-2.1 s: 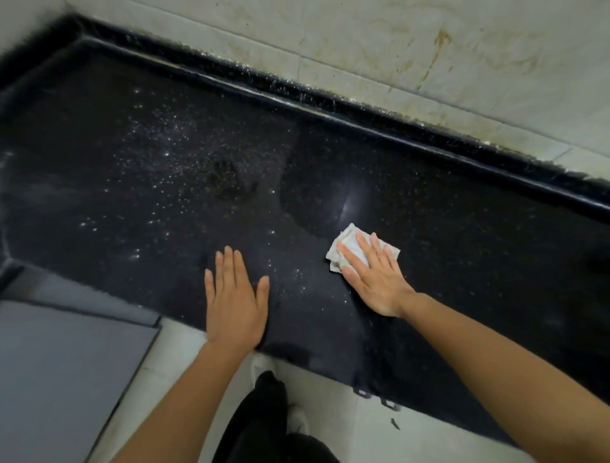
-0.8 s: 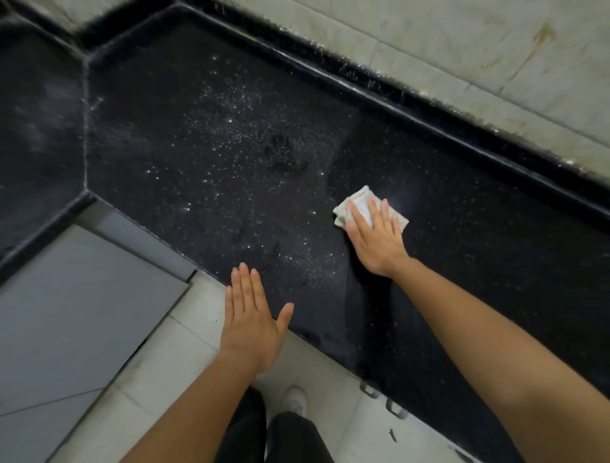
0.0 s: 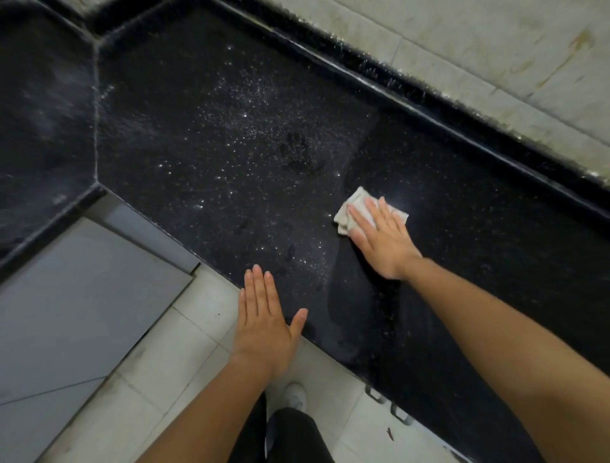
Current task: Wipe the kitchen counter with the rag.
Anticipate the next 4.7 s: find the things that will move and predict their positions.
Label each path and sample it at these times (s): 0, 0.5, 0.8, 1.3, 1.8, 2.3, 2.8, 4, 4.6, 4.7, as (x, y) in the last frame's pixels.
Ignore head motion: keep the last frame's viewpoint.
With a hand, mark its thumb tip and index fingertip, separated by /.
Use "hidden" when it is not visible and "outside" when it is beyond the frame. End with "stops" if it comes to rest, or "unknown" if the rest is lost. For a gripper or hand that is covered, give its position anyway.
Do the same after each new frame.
folded white rag: (369, 215) (348, 214) (327, 273) (335, 247) (297, 240) (359, 332) (280, 275) (342, 149) (327, 191) (338, 168)
left hand: (301, 306)/(259, 269) (298, 305)/(260, 270) (267, 299)/(247, 261) (222, 253)/(184, 228) (220, 256)/(184, 228) (221, 256)/(183, 228) (210, 253)/(186, 226) (272, 214)/(244, 179) stops
right hand: (355, 228)/(353, 203) (327, 227)/(330, 202) (308, 294)/(307, 261) (318, 262)/(318, 233) (273, 251)/(284, 224) (338, 351)/(349, 311) (252, 287)/(264, 257) (321, 157)/(329, 140) (319, 207)/(310, 186) (327, 183)/(323, 162)

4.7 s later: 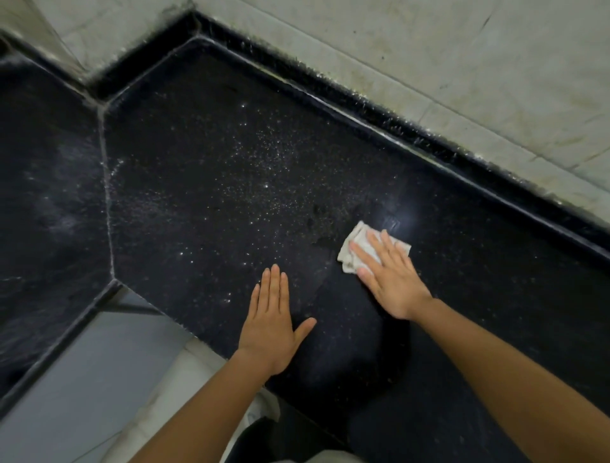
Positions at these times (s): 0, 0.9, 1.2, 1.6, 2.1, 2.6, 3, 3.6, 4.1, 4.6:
folded white rag: (372, 249) (329, 252) (370, 209) (429, 194) (344, 155) (440, 193) (360, 144) (331, 126) (362, 158) (309, 225)
left hand: (313, 315)/(277, 269) (279, 241)/(263, 219) (263, 176)/(236, 148) (265, 168)/(236, 142) (266, 167)/(237, 141) (266, 166)/(236, 141) (264, 163)/(235, 139) (265, 162)/(235, 134) (265, 164)/(236, 139) (265, 165)/(236, 140)
right hand: (361, 267)/(355, 240) (319, 272)/(308, 246) (354, 221)/(359, 196) (409, 187)/(426, 177) (326, 162)/(331, 143) (421, 183)/(440, 175) (337, 134)/(360, 126) (313, 133)/(320, 118) (341, 164)/(350, 148) (303, 245)/(290, 224)

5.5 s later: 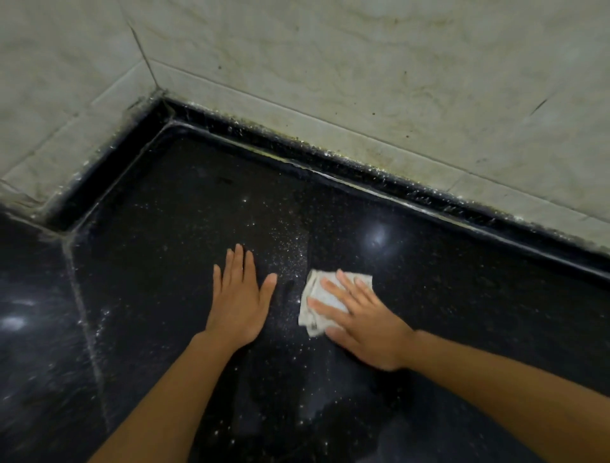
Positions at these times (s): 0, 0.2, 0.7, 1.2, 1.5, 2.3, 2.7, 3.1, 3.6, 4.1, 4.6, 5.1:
folded white rag: (333, 301) (330, 318) (307, 194) (304, 275) (326, 201) (298, 198) (278, 218) (330, 256) (380, 385) outside (345, 331) outside
left hand: (272, 272)/(245, 244) (230, 267)/(199, 238) (219, 265)/(186, 238) (219, 265)/(187, 239) (218, 265)/(185, 237) (218, 264)/(186, 237) (219, 264)/(187, 238) (205, 321)/(178, 290) outside/(145, 444) outside/(149, 441) stops
right hand: (326, 327)/(308, 297) (331, 345)/(307, 320) (291, 209)/(291, 186) (301, 296)/(283, 270) (310, 211)/(311, 190) (284, 212)/(283, 191) (257, 230)/(264, 205) (315, 275)/(312, 248) (366, 414)/(355, 369) outside (331, 356)/(323, 318) outside

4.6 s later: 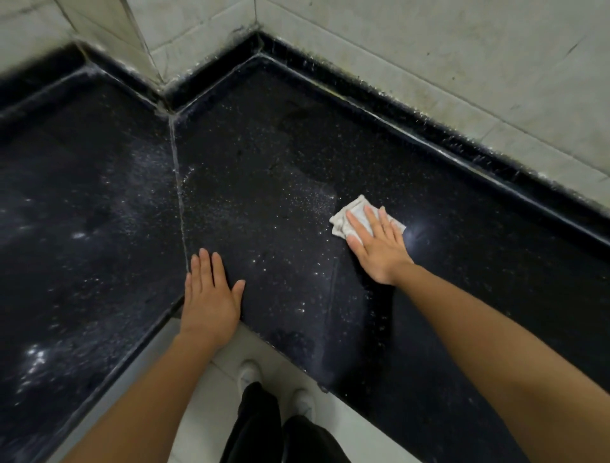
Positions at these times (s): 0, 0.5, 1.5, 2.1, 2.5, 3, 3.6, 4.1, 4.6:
folded white rag: (365, 221) (313, 307) (340, 191) (316, 251) (345, 180) (296, 190) (285, 260) (287, 254) (374, 356)
left hand: (238, 276)/(209, 251) (239, 276)/(210, 250) (240, 280)/(212, 259) (239, 278)/(212, 265) (239, 280)/(213, 267) (239, 280)/(214, 267) (189, 249)/(164, 223) (190, 252)/(165, 226) (189, 254)/(166, 230)
right hand: (350, 236)/(349, 211) (300, 332)/(289, 299) (321, 203)/(325, 183) (311, 273)/(299, 248) (325, 184)/(335, 167) (281, 204)/(280, 183) (281, 281)/(266, 255) (270, 275)/(270, 245) (364, 381)/(360, 340)

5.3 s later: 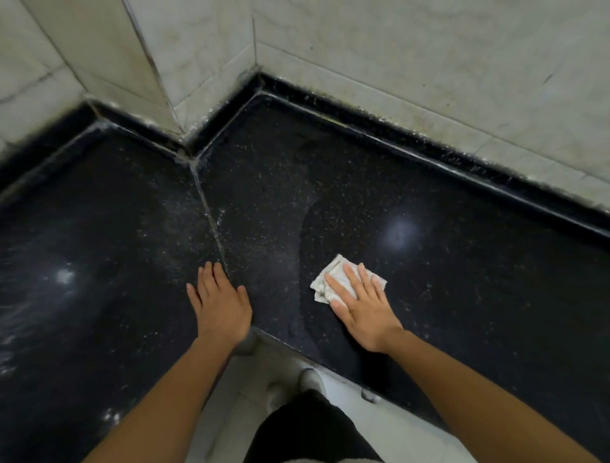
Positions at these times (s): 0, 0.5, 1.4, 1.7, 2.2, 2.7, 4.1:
folded white rag: (346, 282) (342, 176) (263, 139) (332, 140) (307, 128) (271, 109) (230, 151)
left hand: (238, 284)/(210, 262) (219, 188)/(193, 171) (219, 167)/(192, 154) (218, 167)/(191, 154) (218, 166)/(190, 152) (217, 161)/(190, 152) (194, 168)/(181, 154)
right hand: (335, 298)/(330, 272) (326, 181)/(332, 166) (258, 150)/(251, 137) (319, 144)/(324, 133) (289, 127)/(301, 117) (253, 110)/(261, 98) (219, 165)/(211, 150)

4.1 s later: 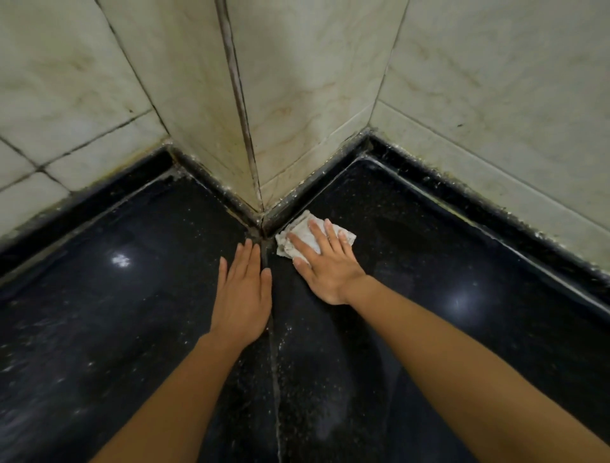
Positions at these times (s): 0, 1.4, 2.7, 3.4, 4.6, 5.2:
folded white rag: (314, 238) (390, 265) (392, 373) (404, 284) (305, 243) (302, 333)
left hand: (266, 265)/(254, 238) (252, 326)/(234, 293) (253, 328)/(237, 294) (253, 328)/(236, 294) (250, 326)/(232, 292) (250, 423)/(226, 370)
right hand: (296, 256)/(290, 230) (369, 279)/(368, 252) (373, 401)/(364, 360) (382, 296)/(384, 268) (288, 259)/(285, 235) (291, 362)/(277, 328)

